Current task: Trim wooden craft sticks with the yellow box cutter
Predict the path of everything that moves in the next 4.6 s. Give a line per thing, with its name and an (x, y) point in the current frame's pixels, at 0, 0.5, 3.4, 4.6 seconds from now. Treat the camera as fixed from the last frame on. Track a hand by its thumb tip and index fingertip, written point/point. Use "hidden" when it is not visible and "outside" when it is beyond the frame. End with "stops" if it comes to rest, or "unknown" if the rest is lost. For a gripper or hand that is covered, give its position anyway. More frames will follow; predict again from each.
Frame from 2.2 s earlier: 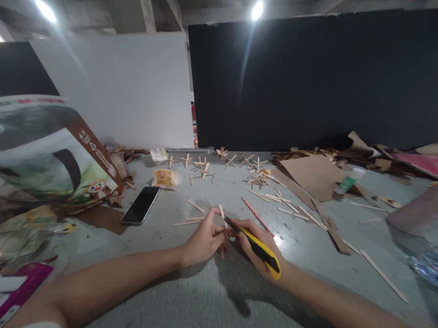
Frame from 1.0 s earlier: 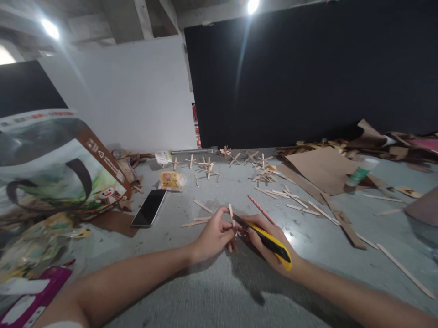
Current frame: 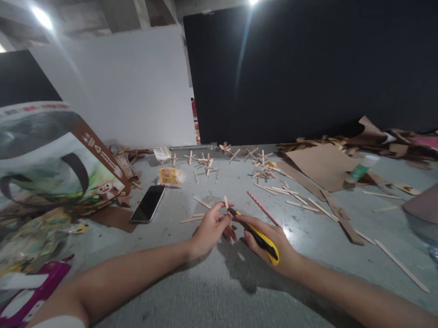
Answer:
yellow and black box cutter: (259, 237) (259, 237) (238, 239) (252, 223)
left hand: (237, 212)/(235, 208) (238, 213)/(235, 209) (234, 211)/(230, 211) (228, 206)/(227, 203)
right hand: (245, 233)/(233, 219) (245, 234)/(233, 220) (238, 257)/(228, 219) (251, 229)/(241, 217)

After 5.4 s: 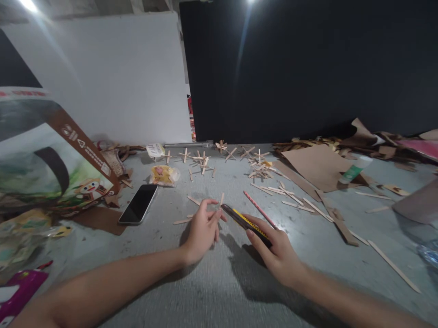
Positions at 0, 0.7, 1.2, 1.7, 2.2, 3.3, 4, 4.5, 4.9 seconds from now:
yellow and black box cutter: (248, 224) (249, 226) (244, 228) (247, 226) (250, 227) (254, 214) (268, 197) (260, 228) (264, 234)
right hand: (249, 231)/(238, 219) (252, 236)/(242, 217) (249, 239)/(238, 218) (252, 238)/(242, 219) (253, 237)/(242, 219) (260, 237)/(249, 221) (265, 214)/(263, 199) (249, 238)/(256, 222) (252, 229)/(249, 221)

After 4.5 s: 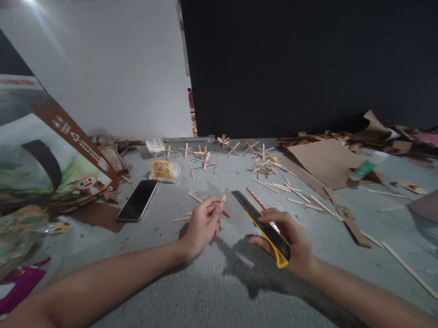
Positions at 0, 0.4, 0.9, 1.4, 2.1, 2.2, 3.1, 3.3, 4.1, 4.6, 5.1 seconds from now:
yellow and black box cutter: (264, 228) (268, 233) (270, 237) (279, 220) (284, 207) (286, 205) (270, 202) (272, 201) (267, 201) (252, 202) (253, 201)
short wooden craft stick: (223, 200) (225, 200) (230, 204) (235, 227) (243, 236) (243, 233) (229, 227) (230, 223) stops
left hand: (226, 202)/(224, 203) (228, 204)/(225, 206) (231, 208)/(230, 210) (234, 228)/(231, 235) (238, 242)/(252, 245) (238, 239)/(249, 238) (238, 233)/(240, 215) (238, 234)/(238, 214) (239, 235)/(233, 209) stops
right hand: (251, 237)/(259, 221) (255, 228)/(252, 220) (253, 228)/(246, 217) (259, 211)/(258, 205) (270, 198)/(263, 200) (271, 197)/(265, 199) (261, 201)/(259, 200) (266, 200)/(261, 201) (255, 197)/(257, 202) (240, 198)/(245, 210) (239, 195)/(244, 207)

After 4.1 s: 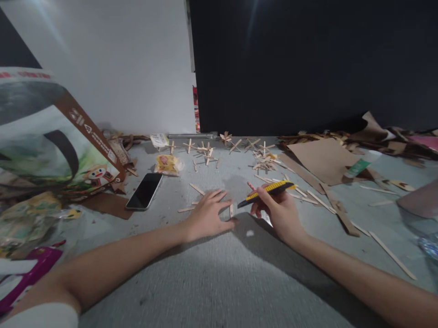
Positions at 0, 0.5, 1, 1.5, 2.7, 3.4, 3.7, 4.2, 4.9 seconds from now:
yellow and black box cutter: (267, 191) (253, 193) (254, 192) (254, 192) (249, 194) (253, 195) (252, 196) (245, 194) hidden
left hand: (240, 224)/(234, 201) (238, 225)/(234, 201) (237, 225)/(235, 201) (238, 224)/(234, 201) (235, 224)/(235, 202) (233, 208)/(237, 210) (234, 208)/(237, 211) (232, 208)/(232, 214) (232, 221)/(239, 214)
right hand: (256, 188)/(257, 193) (242, 188)/(246, 200) (241, 186)/(245, 198) (241, 188)/(245, 200) (235, 189)/(244, 204) (237, 195)/(242, 207) (238, 194)/(241, 202) (238, 197)/(242, 198) (239, 207)/(242, 210)

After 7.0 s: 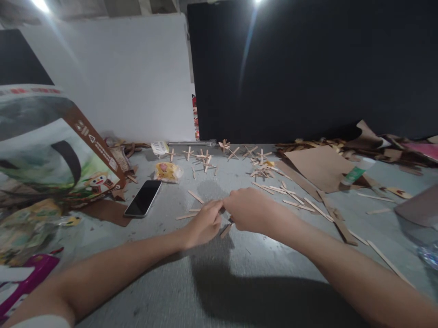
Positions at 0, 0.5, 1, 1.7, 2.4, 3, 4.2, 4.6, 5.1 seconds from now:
yellow and black box cutter: hidden hidden hidden (247, 205) (247, 210) (245, 211) (250, 208) (246, 220) (244, 223)
short wooden craft stick: (227, 230) (227, 229) (226, 229) (231, 222) (235, 230) (236, 232) (225, 207) (220, 201) (220, 202)
left hand: (219, 216)/(231, 212) (216, 216)/(228, 212) (216, 216)/(226, 209) (223, 220)/(222, 220) (229, 227)/(224, 230) (226, 229)/(225, 232) (220, 211)/(222, 215) (222, 206)/(223, 209) (225, 209)/(221, 211)
right hand: (236, 215)/(234, 216) (235, 215)/(233, 215) (234, 218)/(229, 214) (249, 209)/(240, 202) (248, 214)/(238, 209) (247, 214)/(237, 211) (250, 214)/(243, 203) (244, 223)/(230, 210) (242, 225)/(229, 212)

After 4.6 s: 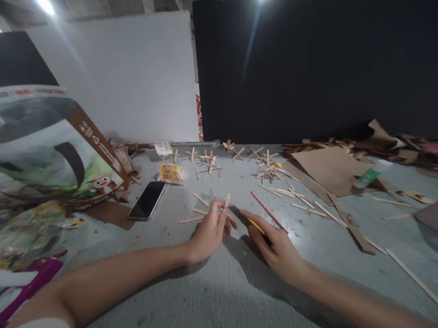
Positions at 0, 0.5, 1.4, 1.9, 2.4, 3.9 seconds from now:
left hand: (229, 209)/(229, 212) (232, 213)/(228, 214) (234, 212)/(230, 215) (233, 210)/(229, 213) (234, 212)/(229, 215) (237, 213)/(232, 211)
right hand: (252, 228)/(237, 214) (250, 230)/(236, 216) (249, 226)/(238, 215) (251, 226)/(239, 214) (250, 227)/(238, 217) (245, 220)/(235, 209)

